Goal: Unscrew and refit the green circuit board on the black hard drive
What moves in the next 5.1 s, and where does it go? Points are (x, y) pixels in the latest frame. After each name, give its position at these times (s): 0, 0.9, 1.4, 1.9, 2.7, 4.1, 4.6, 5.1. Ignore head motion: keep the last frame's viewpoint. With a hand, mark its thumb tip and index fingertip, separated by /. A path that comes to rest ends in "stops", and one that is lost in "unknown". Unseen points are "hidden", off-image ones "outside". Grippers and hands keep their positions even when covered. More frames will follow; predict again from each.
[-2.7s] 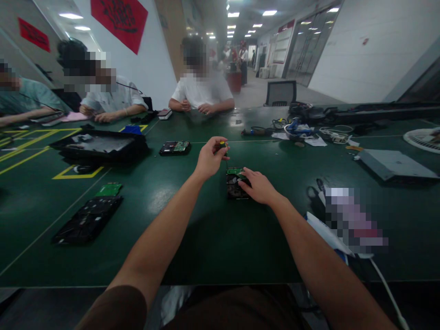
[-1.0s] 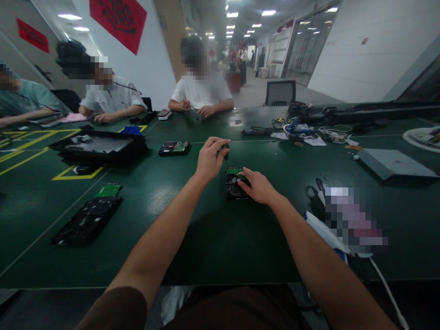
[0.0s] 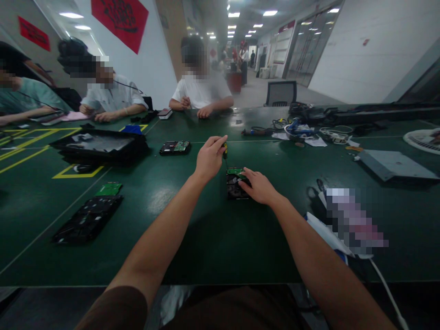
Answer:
left hand: (223, 148)/(230, 137) (225, 149)/(231, 138) (234, 150)/(233, 149) (229, 146)/(232, 141) (232, 150)/(233, 143) (232, 147)/(231, 147) (225, 145)/(229, 147) (223, 145)/(226, 147)

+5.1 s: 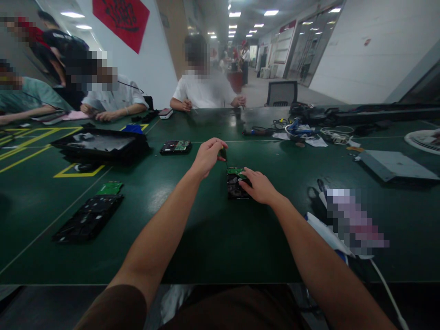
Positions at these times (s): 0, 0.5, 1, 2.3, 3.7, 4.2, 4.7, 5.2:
left hand: (223, 145)/(227, 147) (224, 144)/(226, 146) (231, 145)/(229, 146) (227, 140)/(229, 147) (228, 145)/(228, 147) (227, 144)/(228, 144) (229, 146)/(232, 145) (233, 148)/(229, 147)

